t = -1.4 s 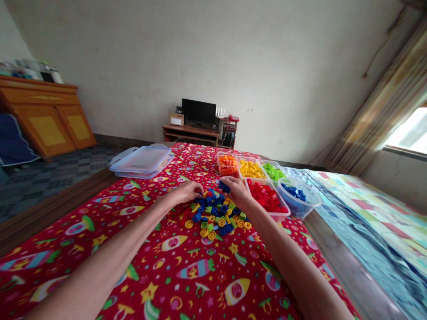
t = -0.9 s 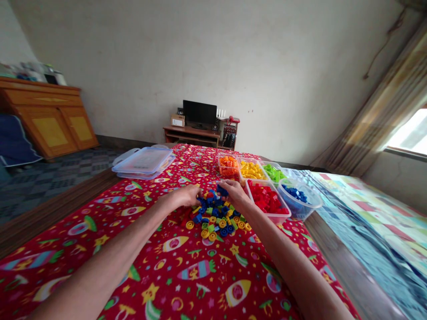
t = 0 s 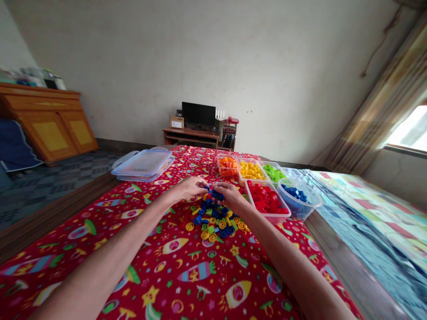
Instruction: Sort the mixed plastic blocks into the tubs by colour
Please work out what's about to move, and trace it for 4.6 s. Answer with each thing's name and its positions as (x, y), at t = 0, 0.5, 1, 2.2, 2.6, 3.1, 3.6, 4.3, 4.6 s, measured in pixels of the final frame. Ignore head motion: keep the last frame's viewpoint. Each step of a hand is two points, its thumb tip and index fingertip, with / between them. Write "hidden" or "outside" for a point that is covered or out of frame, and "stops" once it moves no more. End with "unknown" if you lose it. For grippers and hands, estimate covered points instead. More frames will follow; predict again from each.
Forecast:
bunch of blue plastic blocks: hidden hidden hidden hidden hidden hidden (223, 199) (218, 188) (222, 185)
left hand: (207, 191)/(208, 190) (213, 184)/(210, 185) (208, 170)/(216, 174) (216, 189)/(216, 187) (207, 197)/(214, 197) (201, 197)/(210, 195) (205, 196)/(211, 193) (219, 183)/(214, 191) (201, 196)/(190, 197)
right hand: (211, 187)/(213, 189) (214, 184)/(217, 190) (211, 191)/(207, 187) (282, 165)/(278, 166) (239, 182)/(236, 187) (227, 197)/(220, 198) (226, 201)/(220, 197) (218, 192)/(211, 185) (221, 189)/(216, 182)

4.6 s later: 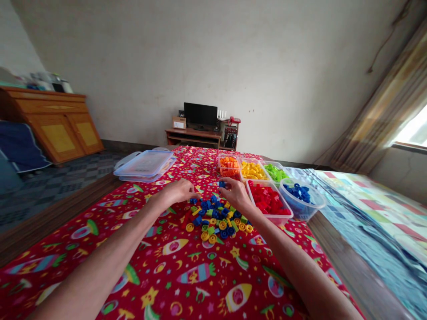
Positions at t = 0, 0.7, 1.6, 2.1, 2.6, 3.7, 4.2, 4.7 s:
bunch of blue plastic blocks: (223, 185) (220, 186) (282, 164) hidden hidden hidden hidden hidden
left hand: (202, 196)/(190, 198) (212, 184)/(208, 176) (216, 183)/(215, 189) (212, 187)/(214, 192) (211, 191)/(216, 193) (205, 199)/(206, 203) (202, 202)/(206, 203) (205, 202)/(213, 199)
right hand: (221, 189)/(217, 182) (219, 191)/(214, 184) (277, 167)/(276, 163) (300, 168)/(297, 169) (281, 160)/(276, 163) (220, 202)/(216, 202) (219, 201)/(213, 199) (217, 201)/(210, 198)

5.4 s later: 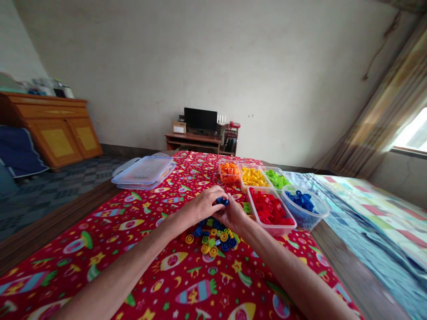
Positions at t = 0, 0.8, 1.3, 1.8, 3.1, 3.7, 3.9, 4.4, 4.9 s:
bunch of blue plastic blocks: (222, 202) (282, 171) hidden hidden hidden hidden hidden hidden hidden
long red plastic block: hidden (185, 230) (185, 230) (185, 230) hidden hidden hidden (188, 222) (197, 208)
left hand: (222, 204)/(229, 202) (213, 193)/(216, 196) (208, 192)/(209, 196) (204, 195)/(207, 196) (215, 204)/(212, 202) (215, 205)/(212, 198) (208, 201)/(204, 200) (190, 226)/(191, 225) (197, 211)/(195, 210)
right hand: (225, 194)/(219, 196) (280, 158)/(279, 167) (307, 175)/(309, 182) (313, 169)/(309, 173) (226, 204)/(227, 207) (230, 200)/(226, 198) (236, 194)/(233, 192) (235, 195)/(231, 191) (230, 198)/(226, 194)

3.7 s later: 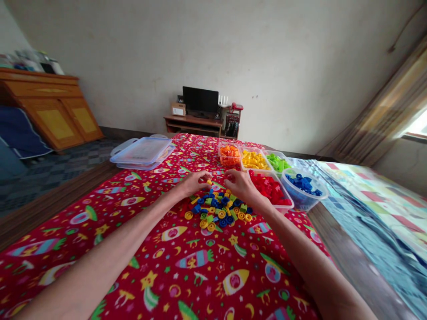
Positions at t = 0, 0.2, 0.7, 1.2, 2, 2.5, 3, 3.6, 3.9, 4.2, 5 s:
long red plastic block: hidden hidden (186, 200) (195, 187) (229, 172) (262, 170) hidden hidden hidden hidden hidden
left hand: (213, 185)/(210, 179) (206, 182)/(202, 181) (188, 204)/(189, 203) (195, 190)/(193, 189) (234, 171)/(230, 175) (209, 180)/(212, 181) (205, 188)/(211, 190) (205, 189)/(210, 192) (207, 188)/(208, 192) (205, 188)/(209, 191) (202, 181)/(204, 184)
right hand: (227, 181)/(224, 179) (234, 174)/(231, 173) (233, 175)/(229, 172) (228, 178)/(224, 174) (229, 174)/(226, 173) (269, 165)/(264, 162) (268, 171)/(263, 173) (269, 176)/(266, 177) (267, 178)/(265, 177) (256, 169)/(258, 176) (232, 182)/(229, 186)

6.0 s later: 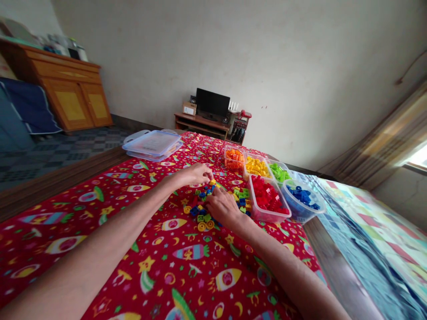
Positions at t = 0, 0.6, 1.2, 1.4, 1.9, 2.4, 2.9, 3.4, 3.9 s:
small yellow plastic block: (213, 182) (213, 182) (213, 182) (213, 182) (213, 182) (214, 181) (215, 180) (216, 179) (221, 172)
small red plastic block: hidden (224, 177) (261, 170) hidden hidden hidden hidden hidden hidden
left hand: (206, 179)/(212, 182) (224, 181)/(229, 174) (222, 173)/(226, 168) (212, 173)/(217, 169) (213, 185)/(222, 181) (217, 188)/(222, 187) (220, 192)/(222, 194) (221, 175)/(221, 177) (225, 166)/(225, 170)
right hand: (207, 204)/(209, 205) (223, 183)/(222, 178) (256, 174)/(257, 180) (271, 173)/(271, 178) (263, 171)/(262, 179) (233, 187)/(233, 194) (235, 185)/(235, 191) (217, 218)/(217, 209) (226, 177)/(224, 179)

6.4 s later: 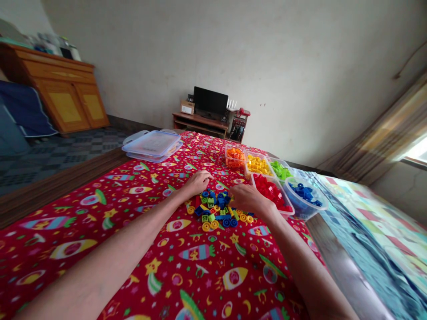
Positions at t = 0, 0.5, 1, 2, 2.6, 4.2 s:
curved yellow plastic block: hidden (232, 194) (229, 204) stops
right hand: (232, 202)/(231, 199) (237, 188)/(235, 187) (244, 165)/(246, 166) (230, 171)/(229, 178) (234, 174)/(237, 177) (235, 172)/(239, 175)

